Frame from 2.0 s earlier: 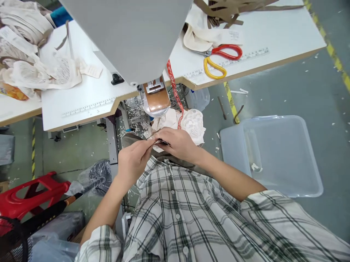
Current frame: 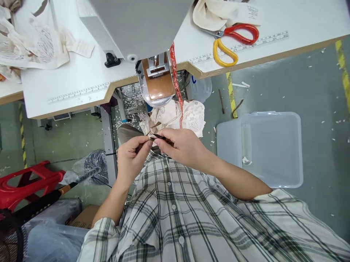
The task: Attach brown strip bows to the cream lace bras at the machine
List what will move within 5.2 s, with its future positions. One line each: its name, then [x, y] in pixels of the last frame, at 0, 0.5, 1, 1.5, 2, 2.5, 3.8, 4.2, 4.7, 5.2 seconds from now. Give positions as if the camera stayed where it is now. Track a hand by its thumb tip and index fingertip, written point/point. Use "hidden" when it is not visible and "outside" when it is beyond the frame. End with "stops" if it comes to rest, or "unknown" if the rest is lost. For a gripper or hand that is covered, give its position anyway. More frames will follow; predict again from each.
small black thread snips: [162, 138] [162, 139] [157, 140] [166, 133] [155, 144] [156, 140] [160, 140] [158, 140] [161, 139] [169, 136]
left hand: [150, 143]/[152, 139] [149, 142]/[149, 139] [150, 147]/[154, 143] [151, 144]/[151, 146] [151, 148]/[152, 151] [155, 146]/[155, 149] [152, 144]/[152, 142] [153, 144]/[153, 144] stops
right hand: [157, 140]/[162, 146] [156, 145]/[156, 144] [154, 141]/[156, 140] [160, 135]/[161, 137] [157, 143]/[160, 140] [158, 144]/[159, 140] [159, 143]/[158, 139] [157, 143]/[158, 140] [158, 144]/[159, 141] [156, 140]/[156, 137]

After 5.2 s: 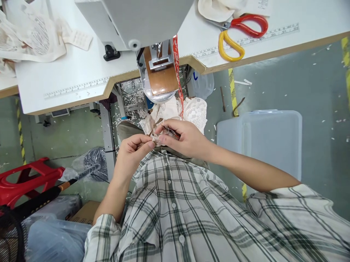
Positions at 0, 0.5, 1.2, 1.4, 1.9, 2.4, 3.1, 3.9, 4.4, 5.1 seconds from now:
small black thread snips: [171, 133] [159, 133] [163, 137] [160, 139] [159, 131] [166, 133] [163, 135] [170, 132] [162, 138] [158, 139]
right hand: [158, 138]/[157, 135] [159, 138]/[162, 133] [157, 139]/[158, 139] [158, 139]/[159, 137] [160, 136]/[160, 134] [157, 137]/[156, 137] [159, 138]/[162, 140] [169, 139]/[161, 123] [163, 142]/[162, 136] [157, 145]/[158, 138]

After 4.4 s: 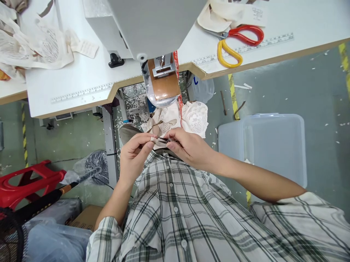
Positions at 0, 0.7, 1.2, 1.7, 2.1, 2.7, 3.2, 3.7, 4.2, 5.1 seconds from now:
small black thread snips: [165, 140] [162, 141] [163, 141] [172, 127] [165, 135] [176, 123] [163, 143] [163, 130] [160, 124] [165, 140]
cream lace bra with brown bow: [177, 119] [179, 119] [180, 118] [179, 116] [179, 117] [170, 123] [175, 123] [177, 120] [177, 114] [174, 120]
left hand: [153, 143]/[156, 141] [154, 146]/[157, 142] [156, 146]/[159, 144] [156, 145]/[159, 143] [157, 145]/[152, 136] [152, 137]/[150, 143] [148, 135]/[149, 142] [148, 137]/[148, 143] [155, 141]/[153, 147] [151, 138]/[153, 141]
right hand: [166, 145]/[164, 139] [160, 147]/[161, 140] [159, 145]/[162, 141] [171, 133]/[169, 129] [158, 140]/[157, 134] [170, 125]/[168, 127] [157, 145]/[153, 144] [153, 140]/[154, 130] [160, 137]/[159, 133] [158, 142]/[162, 151]

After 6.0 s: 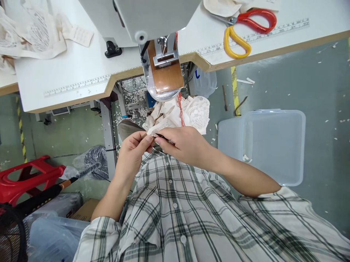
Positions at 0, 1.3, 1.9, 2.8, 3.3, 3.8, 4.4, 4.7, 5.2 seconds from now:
small black thread snips: [164, 138] [170, 124] [176, 126] [168, 135] [168, 136] [176, 131] [171, 136] [167, 134] [161, 131]
left hand: [153, 136]/[153, 142] [156, 135]/[154, 143] [153, 134]/[152, 142] [154, 136]/[154, 142] [155, 136]/[155, 142] [154, 136]/[153, 143] [151, 135]/[152, 140] [147, 132]/[148, 136] [148, 131]/[150, 132]
right hand: [157, 138]/[165, 146] [166, 134]/[168, 137] [164, 127]/[165, 127] [159, 135]/[160, 137] [159, 137]/[159, 138] [165, 133]/[167, 133] [166, 139]/[158, 137] [170, 140]/[164, 126] [159, 136]/[161, 129]

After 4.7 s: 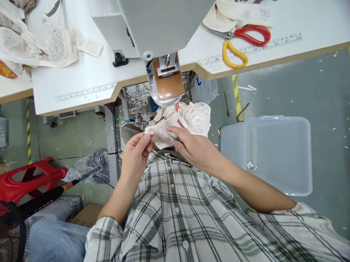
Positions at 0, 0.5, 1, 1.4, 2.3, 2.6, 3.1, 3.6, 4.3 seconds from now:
small black thread snips: [169, 137] [164, 134] [163, 132] [162, 131] [175, 125] [171, 130] [172, 127] [191, 143] [289, 96]
cream lace bra with brown bow: [177, 123] [180, 119] [181, 117] [181, 117] [183, 117] [183, 116] [183, 119] [191, 118] [207, 118]
left hand: [150, 135]/[151, 138] [151, 134]/[153, 135] [155, 134]/[156, 141] [156, 133]/[157, 139] [156, 133]/[157, 137] [156, 133]/[156, 139] [150, 133]/[153, 135] [172, 158]/[163, 131] [186, 126]/[184, 121]
right hand: [172, 143]/[167, 130] [162, 138]/[163, 133] [161, 136]/[163, 131] [161, 134]/[164, 130] [167, 130]/[167, 124] [162, 135]/[160, 124] [158, 140]/[161, 126] [171, 151]/[175, 147] [270, 101]/[272, 96]

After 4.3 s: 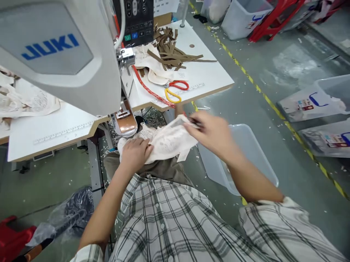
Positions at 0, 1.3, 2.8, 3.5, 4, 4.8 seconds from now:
cream lace bra with brown bow: [163, 141] [159, 139] [161, 161] stops
cream lace bra with brown straps: [152, 65] [168, 32] [157, 206] [145, 219] [167, 207] [170, 189]
left hand: [152, 149]/[151, 145] [156, 158]/[155, 144] [39, 225]/[38, 214] [52, 209]/[42, 213] [92, 212]/[93, 214] [130, 195]/[133, 195]
right hand: [188, 127]/[190, 124] [177, 4]/[168, 11] [231, 108]/[230, 121] [198, 137]/[216, 145] [225, 207]/[229, 200] [165, 172]/[167, 174]

